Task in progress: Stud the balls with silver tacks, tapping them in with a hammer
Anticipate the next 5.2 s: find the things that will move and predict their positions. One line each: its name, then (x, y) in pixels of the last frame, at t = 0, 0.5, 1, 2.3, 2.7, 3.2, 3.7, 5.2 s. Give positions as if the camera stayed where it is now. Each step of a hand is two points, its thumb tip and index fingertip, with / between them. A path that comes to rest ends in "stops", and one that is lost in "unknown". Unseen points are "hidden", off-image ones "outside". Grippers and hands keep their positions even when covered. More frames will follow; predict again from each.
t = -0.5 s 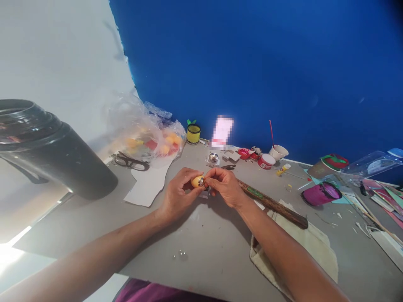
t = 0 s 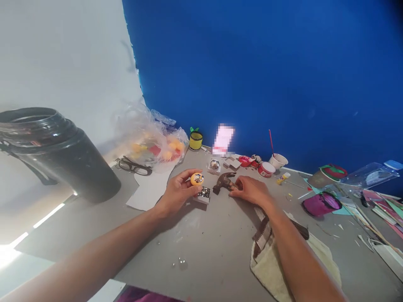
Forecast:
claw hammer with wooden handle: (263, 206) (255, 168) (248, 187) (273, 203) (267, 202) stops
left hand: (204, 187)/(202, 172) (203, 182)/(201, 174) (204, 187)/(204, 178) (203, 186)/(203, 173) (203, 187)/(204, 173) (199, 177)/(200, 173) stops
right hand: (230, 190)/(237, 185) (236, 176)/(235, 172) (227, 180)/(226, 180) (238, 185)/(239, 182) (237, 184)/(239, 183) (219, 183)/(221, 184) (202, 194)/(201, 195) (216, 175)/(214, 183)

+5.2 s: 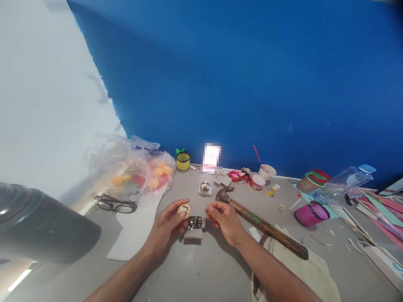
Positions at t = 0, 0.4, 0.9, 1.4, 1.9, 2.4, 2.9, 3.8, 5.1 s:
yellow ball studded with silver tacks: (184, 211) (190, 210) (194, 213) (195, 216) (195, 217) (196, 218) (193, 211) (190, 215) (177, 215)
claw hammer with wooden handle: (259, 223) (259, 223) (259, 223) (259, 223) (259, 223) (259, 223) (260, 222) (238, 209) (269, 223)
left hand: (187, 210)/(189, 202) (192, 210)/(195, 203) (198, 217)/(197, 205) (200, 222)/(198, 209) (201, 225)/(200, 211) (199, 224)/(198, 212) (198, 218)/(195, 204) (197, 216)/(193, 206) (189, 215)/(188, 215)
right hand: (206, 208)/(206, 214) (213, 205)/(210, 210) (211, 215)/(210, 213) (205, 221)/(205, 219) (203, 220)/(203, 219) (203, 219)/(204, 219) (219, 203)/(221, 203) (222, 206)/(221, 203) (235, 210)/(237, 208)

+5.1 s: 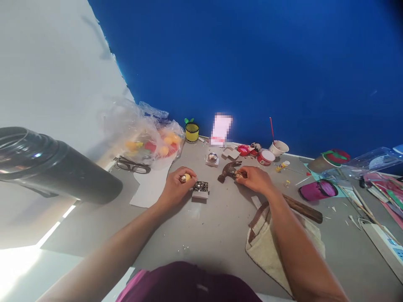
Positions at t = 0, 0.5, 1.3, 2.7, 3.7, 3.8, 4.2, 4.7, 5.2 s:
yellow ball studded with silver tacks: (185, 178) (187, 177) (190, 176) (191, 184) (189, 182) (189, 182) (190, 185) (196, 179) (199, 181)
left hand: (196, 179)/(195, 179) (201, 189)/(200, 193) (198, 184)/(198, 188) (197, 183)/(198, 187) (199, 184)/(197, 184) (198, 184)/(196, 184) (197, 186)/(197, 189) (200, 186)/(201, 173) (204, 189)/(204, 174)
right hand: (239, 179)/(241, 178) (237, 181)/(239, 180) (237, 181)/(238, 179) (238, 181)/(238, 179) (201, 185)/(199, 186) (202, 185)/(201, 185) (204, 187)/(204, 187) (211, 183)/(212, 182) (209, 185)/(209, 184)

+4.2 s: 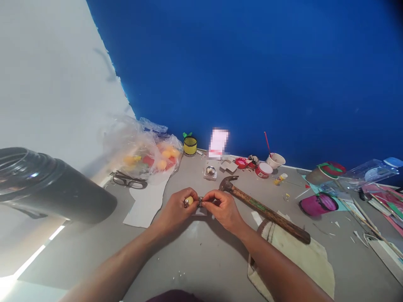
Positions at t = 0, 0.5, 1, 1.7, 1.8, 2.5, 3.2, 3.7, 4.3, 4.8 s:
yellow ball studded with silver tacks: (188, 201) (194, 195) (198, 197) (199, 200) (199, 200) (198, 200) (194, 192) (195, 195) (194, 195) (185, 188)
claw hammer with wooden handle: (263, 210) (263, 210) (263, 210) (263, 210) (263, 210) (263, 210) (270, 211) (240, 196) (242, 197) (272, 210)
left hand: (196, 203)/(196, 205) (198, 202)/(199, 188) (203, 206)/(203, 189) (205, 208)/(205, 195) (205, 208)/(205, 195) (203, 203)/(204, 196) (198, 197)/(197, 185) (201, 198)/(199, 187) (201, 198)/(198, 188) (190, 194)/(192, 184)
right hand: (202, 203)/(202, 203) (209, 199)/(210, 198) (207, 201)/(208, 201) (205, 204)/(206, 203) (205, 204)/(206, 203) (202, 202)/(205, 202) (234, 194)/(239, 193) (226, 189)/(226, 191) (225, 191)/(225, 190) (237, 194)/(237, 191)

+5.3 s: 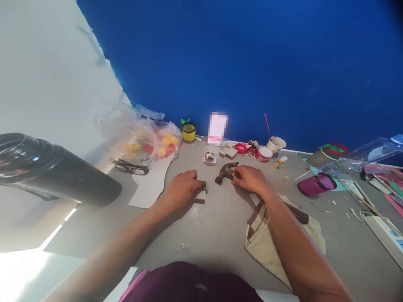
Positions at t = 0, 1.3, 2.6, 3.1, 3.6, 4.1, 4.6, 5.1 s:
yellow ball studded with silver tacks: hidden (190, 182) (197, 186) (197, 187) (196, 182) (192, 176) (194, 178) (194, 180)
claw hammer with wooden handle: (263, 194) (260, 193) (260, 193) (260, 193) (261, 192) (253, 178) (238, 170) (242, 178)
left hand: (198, 186)/(197, 191) (201, 182)/(201, 187) (206, 194)/(207, 183) (206, 192)/(207, 182) (203, 190)/(204, 176) (198, 181)/(196, 171) (200, 184)/(198, 174) (200, 184)/(199, 174)
right hand: (236, 180)/(237, 179) (203, 182)/(200, 184) (201, 186)/(204, 187) (200, 185)/(205, 188) (229, 175)/(236, 173) (237, 173)/(237, 169) (224, 173)/(224, 175) (223, 175)/(222, 174)

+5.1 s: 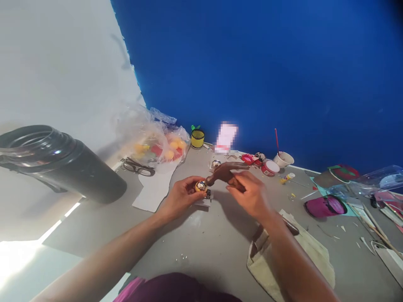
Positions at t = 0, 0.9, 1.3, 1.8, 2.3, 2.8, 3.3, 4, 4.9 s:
claw hammer with wooden handle: (252, 191) (269, 210) stops
right hand: (231, 185)/(230, 184) (226, 183)/(224, 185) (202, 198)/(203, 196) (207, 196)/(204, 197) (206, 190)/(204, 195) (205, 189)/(205, 193) (214, 191)/(213, 187) (214, 192)/(213, 191) (212, 192)/(214, 194)

